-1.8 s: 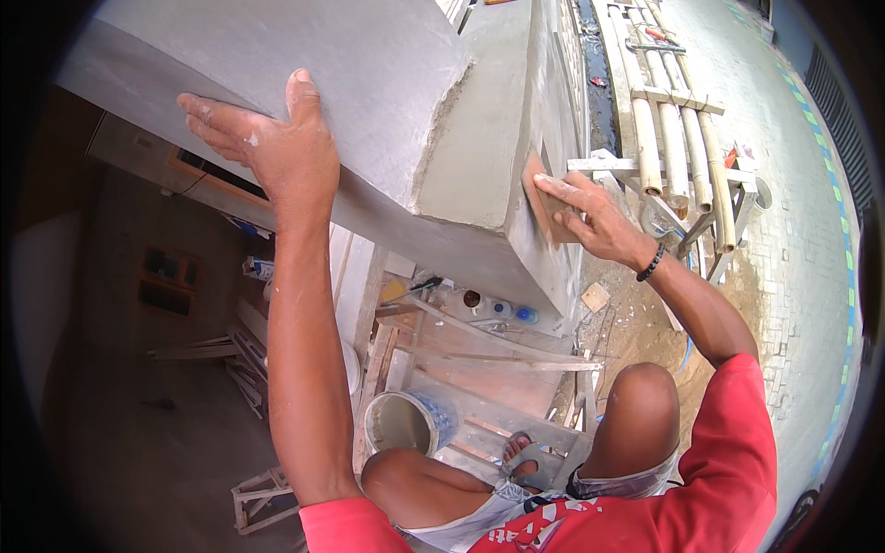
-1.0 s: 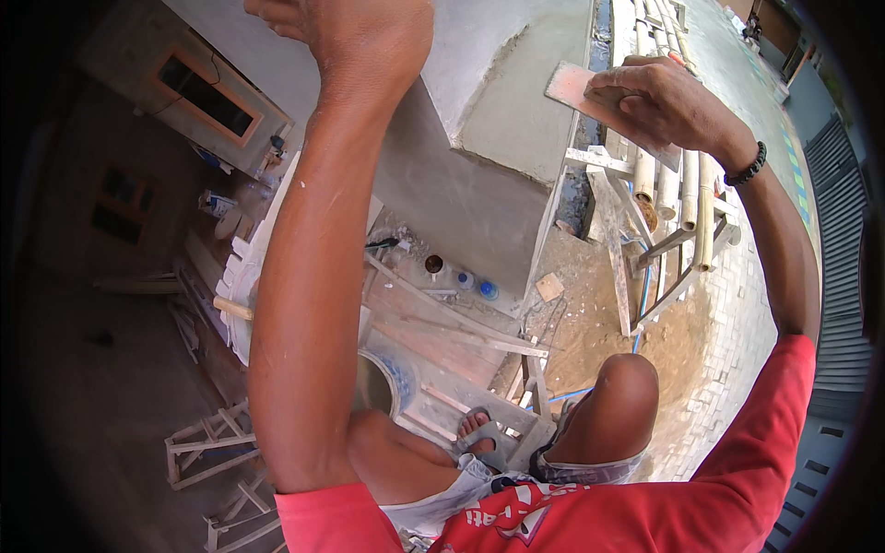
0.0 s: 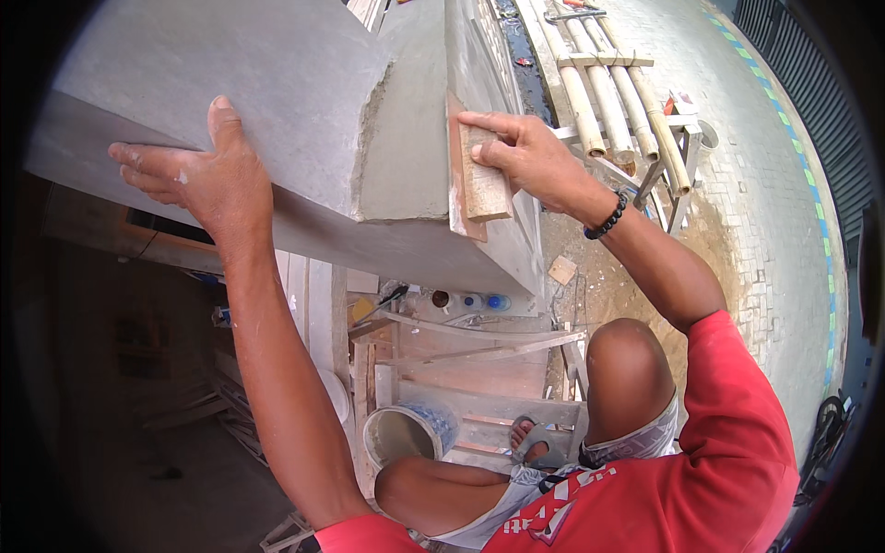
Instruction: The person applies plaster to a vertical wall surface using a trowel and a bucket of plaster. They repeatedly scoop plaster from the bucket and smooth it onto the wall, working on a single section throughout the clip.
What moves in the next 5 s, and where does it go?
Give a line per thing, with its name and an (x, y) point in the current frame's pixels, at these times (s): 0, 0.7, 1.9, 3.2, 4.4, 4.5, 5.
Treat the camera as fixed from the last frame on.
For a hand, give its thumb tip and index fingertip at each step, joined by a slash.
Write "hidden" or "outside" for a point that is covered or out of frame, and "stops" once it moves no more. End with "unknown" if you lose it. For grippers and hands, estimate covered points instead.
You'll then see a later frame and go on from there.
rectangular plastering trowel with wooden grip: (473, 170) (481, 152) (513, 226) (490, 40) (483, 186) (466, 215) (498, 265)
left hand: (233, 100)/(129, 150) (208, 107)/(117, 168) (232, 104)/(128, 156) (236, 93)/(128, 147) (214, 105)/(121, 164) (211, 105)/(121, 163) (207, 107)/(112, 169)
right hand: (493, 158)/(474, 128) (493, 151)/(474, 128) (523, 228)/(495, 184) (488, 27)/(475, 34) (503, 191)/(480, 156) (494, 212)/(471, 180) (515, 259)/(483, 231)

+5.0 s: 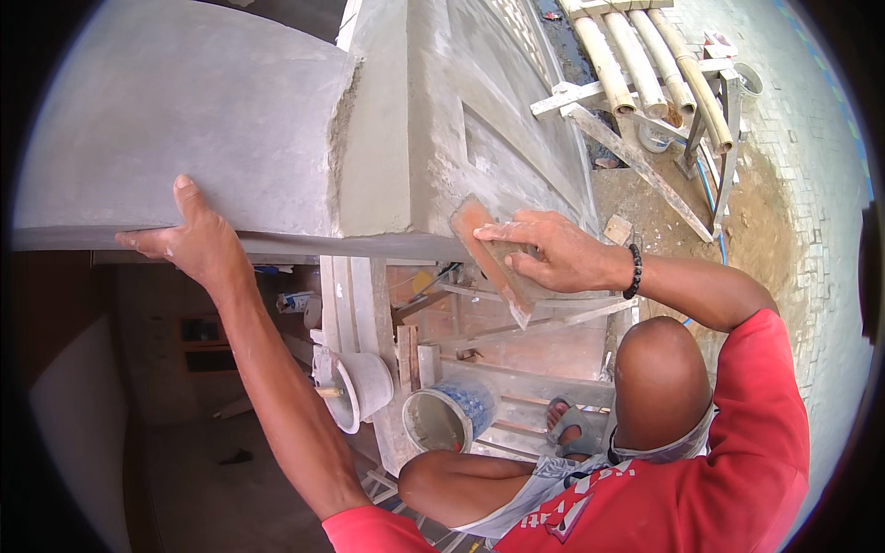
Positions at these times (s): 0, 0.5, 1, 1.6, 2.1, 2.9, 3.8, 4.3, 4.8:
rectangular plastering trowel with wooden grip: (495, 259) (483, 189) (452, 140) (468, 16) (511, 195) (517, 163) (545, 125) (458, 22) (413, 108)
left hand: (184, 175)/(128, 241) (187, 178)/(132, 241) (199, 166)/(135, 230) (193, 171)/(122, 230) (195, 163)/(118, 231) (202, 156)/(130, 221) (199, 161)/(131, 225) (199, 162)/(123, 227) (198, 165)/(120, 234)
right hand: (513, 250)/(477, 224) (503, 178)/(462, 155) (462, 102)/(426, 122) (452, 9)/(432, 4) (498, 169)/(479, 142) (505, 132)/(478, 110) (547, 124)/(506, 91) (426, 6)/(424, 16) (392, 95)/(363, 82)

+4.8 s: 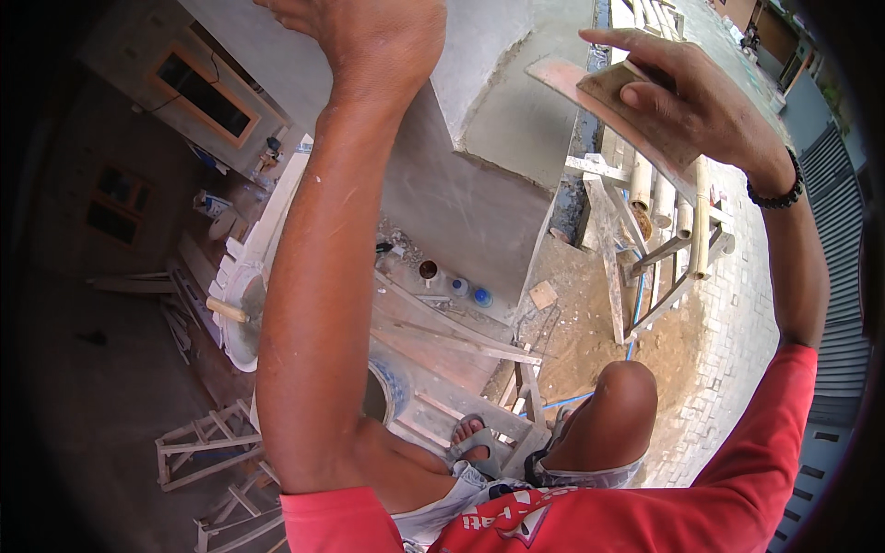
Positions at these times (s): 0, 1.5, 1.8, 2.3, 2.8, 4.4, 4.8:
rectangular plastering trowel with wooden grip: (619, 113) (604, 73) (577, 106) (606, 60) (568, 97) (564, 123) (586, 42)
right hand: (625, 95)/(592, 60) (613, 60)/(604, 35) (590, 96)/(576, 64) (608, 41)/(597, 19) (581, 84)/(566, 56) (599, 120)/(574, 78) (599, 30)/(583, 15)

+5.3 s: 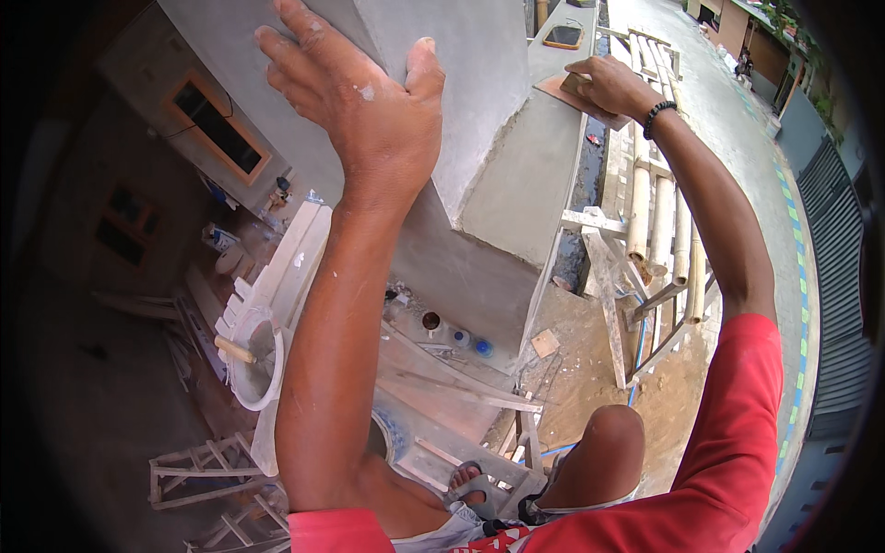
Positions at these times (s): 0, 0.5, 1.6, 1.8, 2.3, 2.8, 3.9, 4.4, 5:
rectangular plastering trowel with wooden grip: (581, 98) (617, 156) (538, 273) (580, 335) (381, 455) (359, 434) (303, 370) (313, 373) (305, 374)
pale lilac plaster bucket: (257, 358) (257, 358) (257, 358) (257, 358) (257, 358) (269, 358) (284, 366) stops
right hand: (587, 80)/(574, 69) (622, 143)/(623, 120) (554, 270)/(560, 243) (586, 338)/(578, 316) (395, 447)/(386, 440) (358, 433)/(360, 431) (292, 360)/(297, 354) (301, 364)/(307, 361) (296, 357)/(300, 360)

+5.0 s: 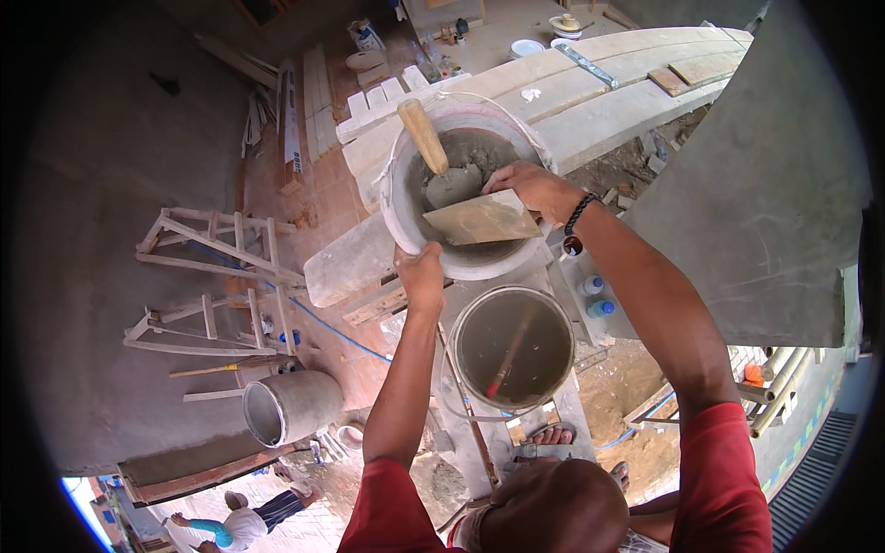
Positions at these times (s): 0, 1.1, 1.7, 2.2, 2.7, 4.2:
rectangular plastering trowel with wooden grip: (481, 220) (762, 445) (821, 334) (826, 296) (827, 287) (811, 296)
pale lilac plaster bucket: (467, 191) (533, 209) stops
left hand: (437, 245)/(421, 222) (356, 126)/(300, 130) unknown
right hand: (487, 193)/(485, 199) (781, 439)/(774, 406) (810, 348)/(838, 321) (818, 318)/(841, 278) (819, 308)/(842, 271) (811, 312)/(826, 274)

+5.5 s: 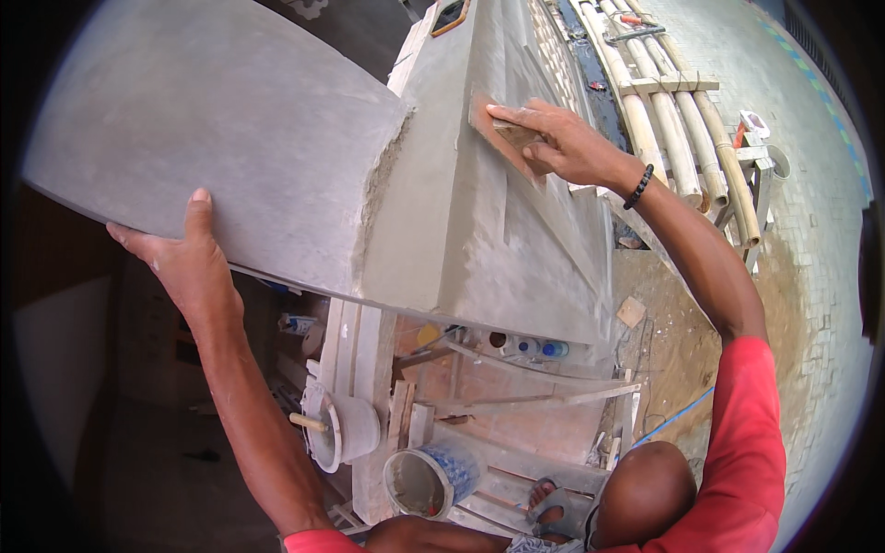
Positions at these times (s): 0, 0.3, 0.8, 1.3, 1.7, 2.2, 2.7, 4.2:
rectangular plastering trowel with wooden grip: (507, 138) (529, 163) (526, 128) (525, 109) (527, 113) (512, 213) (540, 294) (511, 73)
left hand: (197, 191)/(117, 216) (198, 192)/(117, 219) (201, 194)/(120, 224) (206, 191)/(124, 223) (210, 191)/(123, 223) (221, 184)/(128, 218) (221, 177)/(128, 210) (219, 173)/(126, 214)
right hand: (538, 149)/(492, 117) (550, 164)/(504, 133) (541, 141)/(503, 104) (542, 120)/(502, 84) (544, 124)/(503, 90) (548, 227)/(507, 185) (576, 301)/(532, 264) (512, 53)/(483, 55)

